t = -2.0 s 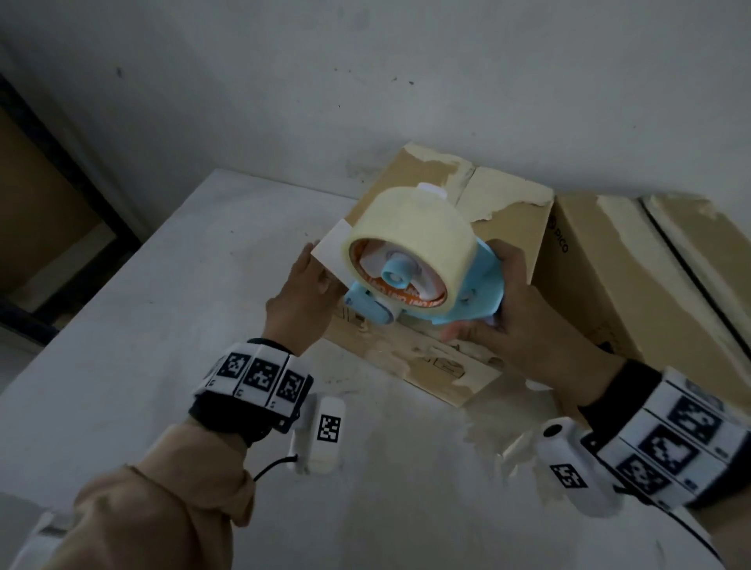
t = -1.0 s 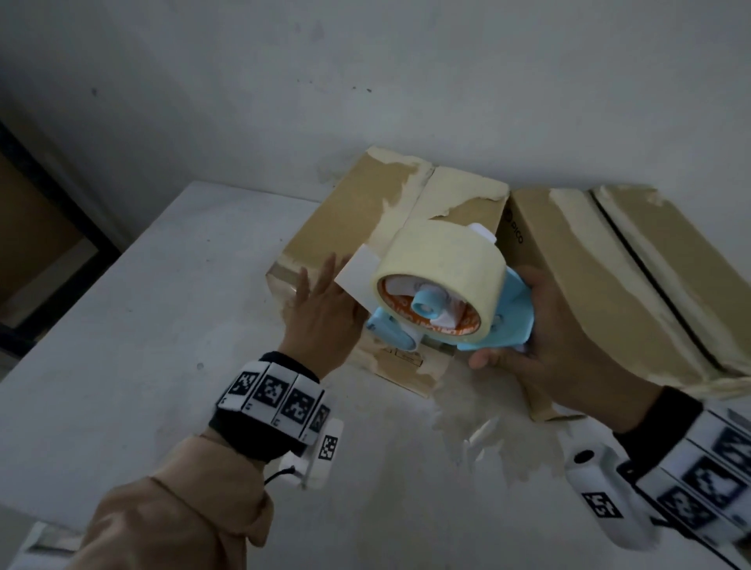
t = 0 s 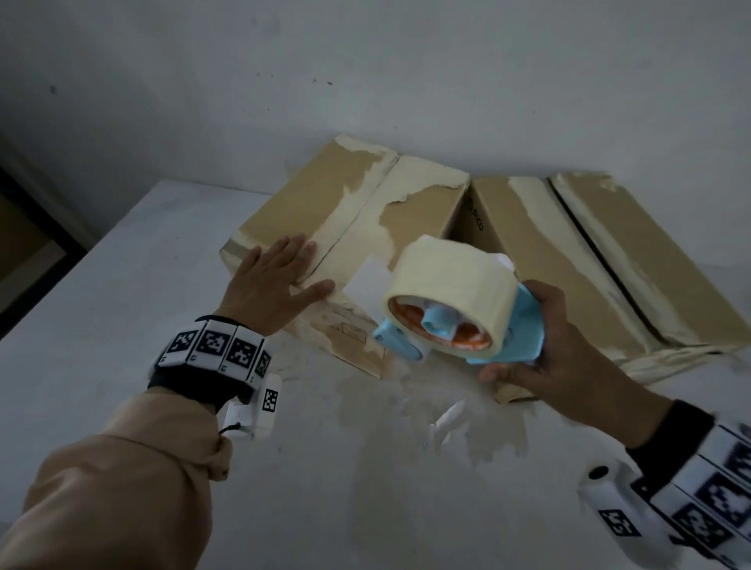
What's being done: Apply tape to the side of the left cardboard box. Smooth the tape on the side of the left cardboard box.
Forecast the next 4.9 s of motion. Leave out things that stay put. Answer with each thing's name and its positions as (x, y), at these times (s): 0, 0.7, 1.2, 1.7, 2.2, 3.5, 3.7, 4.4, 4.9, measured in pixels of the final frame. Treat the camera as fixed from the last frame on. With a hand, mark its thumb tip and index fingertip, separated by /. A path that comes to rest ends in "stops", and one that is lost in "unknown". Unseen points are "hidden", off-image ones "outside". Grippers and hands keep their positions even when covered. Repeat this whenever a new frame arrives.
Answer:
blue tape dispenser with clear tape roll: (458, 306) (468, 321) (478, 323) (476, 323) (496, 382) (437, 403) (399, 396) stops
cardboard box with wide torn patches: (350, 239) (350, 239) (350, 239) (350, 239) (350, 239) (350, 239) (350, 239) (324, 241) (328, 239)
left hand: (331, 286)/(315, 241) (371, 292)/(326, 239) (383, 306)/(362, 248) (385, 305)/(362, 249) (391, 302)/(365, 250) (338, 288)/(330, 234) (290, 250)/(291, 214) (308, 288)/(304, 259) (308, 302)/(296, 287)
right hand: (489, 380)/(517, 285) (494, 400)/(528, 312) (500, 404)/(534, 316) (494, 404)/(530, 325) (512, 456)/(541, 375) (472, 401)/(469, 367) (387, 334)/(399, 296) (327, 284)/(361, 281) (335, 300)/(363, 293)

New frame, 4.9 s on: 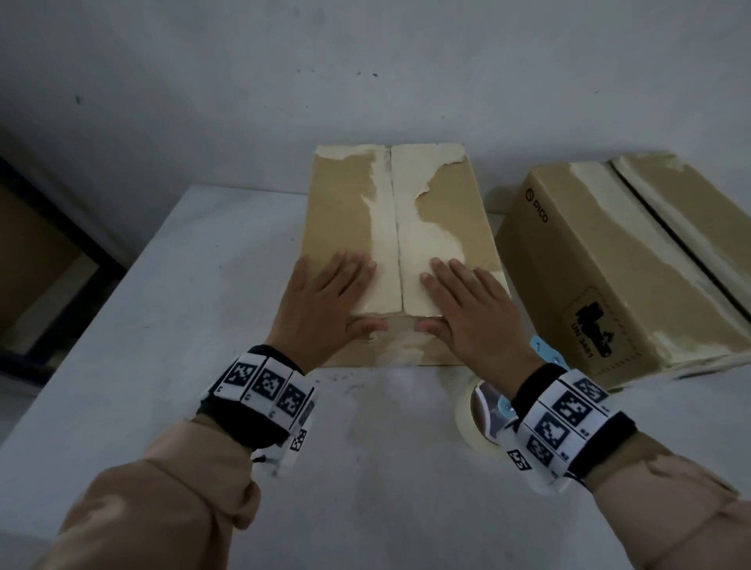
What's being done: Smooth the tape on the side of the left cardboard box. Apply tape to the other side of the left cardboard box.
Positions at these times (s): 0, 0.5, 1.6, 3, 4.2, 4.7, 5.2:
blue tape dispenser with clear tape roll: (493, 407) (493, 407) (493, 407) (493, 407) (493, 407) (545, 420) (626, 326)
left hand: (388, 312)/(361, 294) (316, 313)/(301, 278) (314, 314)/(303, 263) (381, 293)/(364, 275) (397, 274)/(376, 234) (395, 276)/(375, 237) (394, 284)/(374, 243)
right hand: (414, 308)/(431, 296) (481, 318)/(476, 265) (481, 320)/(476, 279) (426, 312)/(433, 271) (557, 443)/(570, 396) (574, 492)/(582, 413) (720, 401)/(615, 395)

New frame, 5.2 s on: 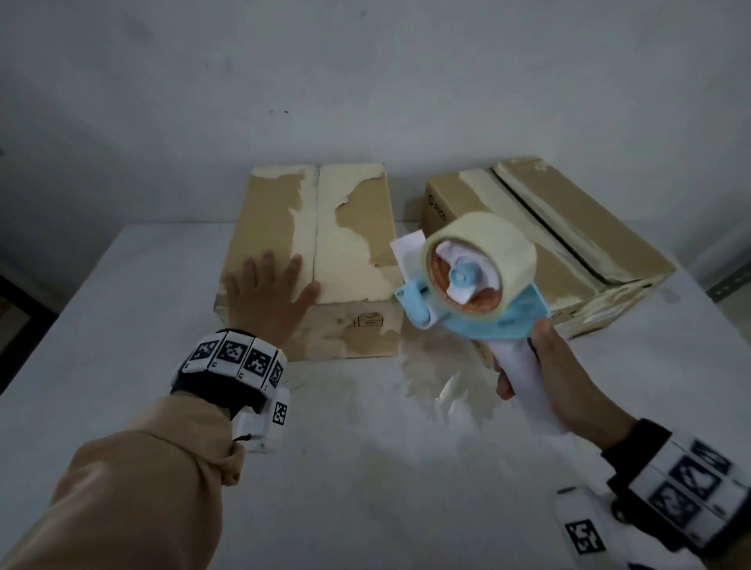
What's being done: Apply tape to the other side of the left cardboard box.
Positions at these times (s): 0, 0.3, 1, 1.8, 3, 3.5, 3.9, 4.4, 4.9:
blue tape dispenser with clear tape roll: (479, 282) (456, 213) (396, 168) (379, 132) (344, 150) (363, 150) (317, 168) (282, 180) (311, 188)
cardboard box with wide torn patches: (315, 254) (310, 271) (314, 337) (359, 329) stops
left hand: (315, 283)/(296, 252) (322, 303)/(290, 272) (270, 295)/(251, 259) (265, 209)/(278, 243) (279, 195)/(290, 195) (271, 188)/(283, 196) (250, 229)/(253, 215) (231, 228)/(232, 217) (225, 241)/(226, 255)
right hand: (534, 321)/(492, 343) (473, 260)/(462, 261) (410, 207)/(397, 199) (390, 172)/(384, 179) (368, 180)/(349, 197) (370, 184)/(365, 214) (343, 184)/(338, 170) (314, 189)/(303, 155) (336, 183)/(330, 162)

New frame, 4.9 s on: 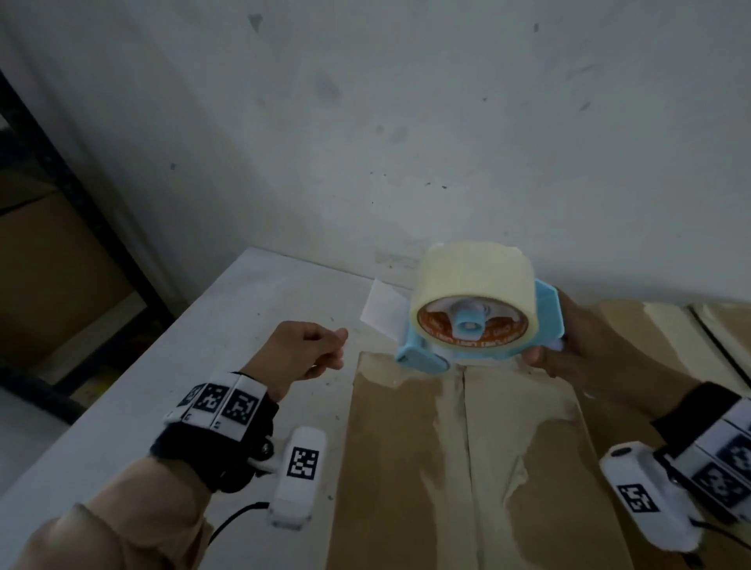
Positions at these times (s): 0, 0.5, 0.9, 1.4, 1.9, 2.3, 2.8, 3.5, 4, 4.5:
blue tape dispenser with clear tape roll: (473, 310) (465, 313) (462, 316) (468, 318) (469, 314) (484, 311) (484, 304) (616, 389) (673, 435) (668, 436)
cardboard box with wide torn patches: (469, 468) (469, 468) (469, 468) (469, 468) (469, 468) (413, 474) (378, 467) (386, 462) (383, 472) (360, 482)
left hand: (347, 329)/(343, 347) (348, 331)/(347, 344) (352, 346)/(350, 354) (365, 362)/(358, 383) (396, 375)/(395, 355) (396, 351)/(386, 335) (418, 330)/(418, 304) (409, 330)/(413, 301) (408, 327)/(405, 305) (513, 411)/(491, 362)
right hand: (528, 338)/(504, 281) (527, 352)/(505, 297) (518, 352)/(502, 296) (511, 353)/(500, 294) (512, 356)/(498, 294) (517, 365)/(510, 315) (515, 363)/(514, 323) (670, 488)/(634, 417) (691, 526)/(698, 473) (693, 546)/(700, 472)

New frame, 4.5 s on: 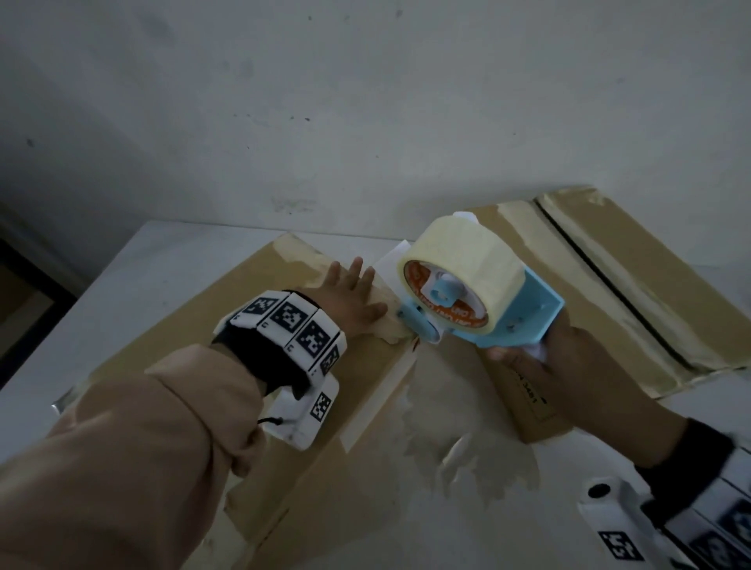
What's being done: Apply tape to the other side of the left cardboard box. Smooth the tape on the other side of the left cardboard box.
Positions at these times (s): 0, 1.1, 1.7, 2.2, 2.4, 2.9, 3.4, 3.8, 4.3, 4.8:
blue tape dispenser with clear tape roll: (469, 286) (501, 335) (500, 381) (452, 424) (434, 422) stops
cardboard box with wide torn patches: (246, 388) (249, 391) (249, 391) (249, 391) (249, 391) (277, 387) (277, 386) (276, 399) (288, 386) (288, 386)
left hand: (378, 305)/(365, 271) (382, 307)/(374, 268) (386, 310)/(370, 267) (362, 312)/(360, 273) (359, 312)/(359, 266) (322, 299)/(309, 252) (326, 301)/(306, 261) (306, 323)/(279, 274) (299, 292)/(301, 253) (318, 277)/(310, 290)
right hand: (485, 359)/(512, 315) (533, 413)/(550, 366) (497, 439)/(527, 411) (483, 474)/(488, 432) (483, 450)/(484, 422) unknown

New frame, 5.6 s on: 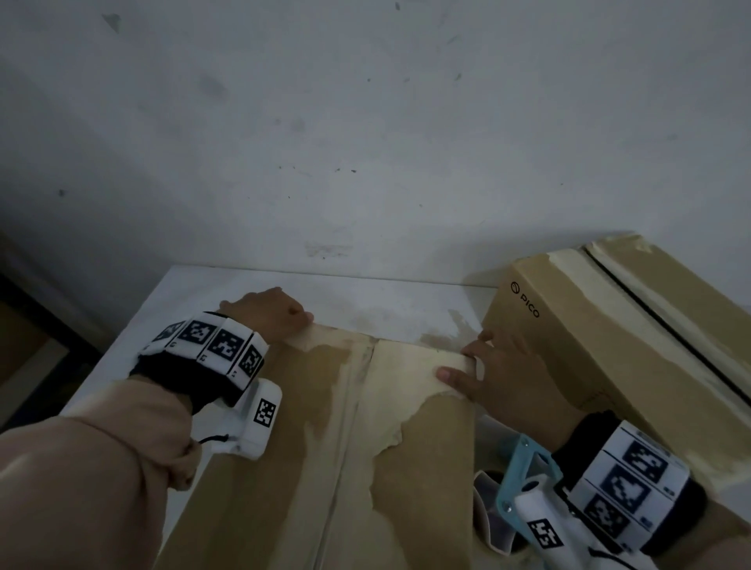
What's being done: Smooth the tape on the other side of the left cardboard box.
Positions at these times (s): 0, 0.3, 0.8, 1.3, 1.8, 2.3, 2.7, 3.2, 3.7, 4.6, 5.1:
cardboard box with wide torn patches: (346, 452) (346, 452) (346, 452) (346, 452) (346, 452) (346, 452) (342, 439) (344, 447) (326, 412) (273, 338) (207, 310)
left hand: (319, 317)/(297, 331) (308, 314)/(284, 329) (326, 310)/(326, 316) (341, 368)/(351, 327) (339, 385)/(359, 344) (299, 376)/(315, 342) (311, 348)/(309, 311) (286, 365)/(280, 321) (307, 494)/(294, 401) (280, 354)/(255, 319) (202, 310)/(166, 281)
right hand: (435, 365)/(453, 348) (435, 363)/(449, 354) (432, 371)/(423, 324) (376, 403)/(364, 349) (364, 394)/(368, 375) (439, 423)/(414, 354) (418, 367)/(401, 314) (408, 419)/(424, 338) (376, 337)/(394, 296) (302, 377)/(342, 312) (231, 331)/(262, 289)

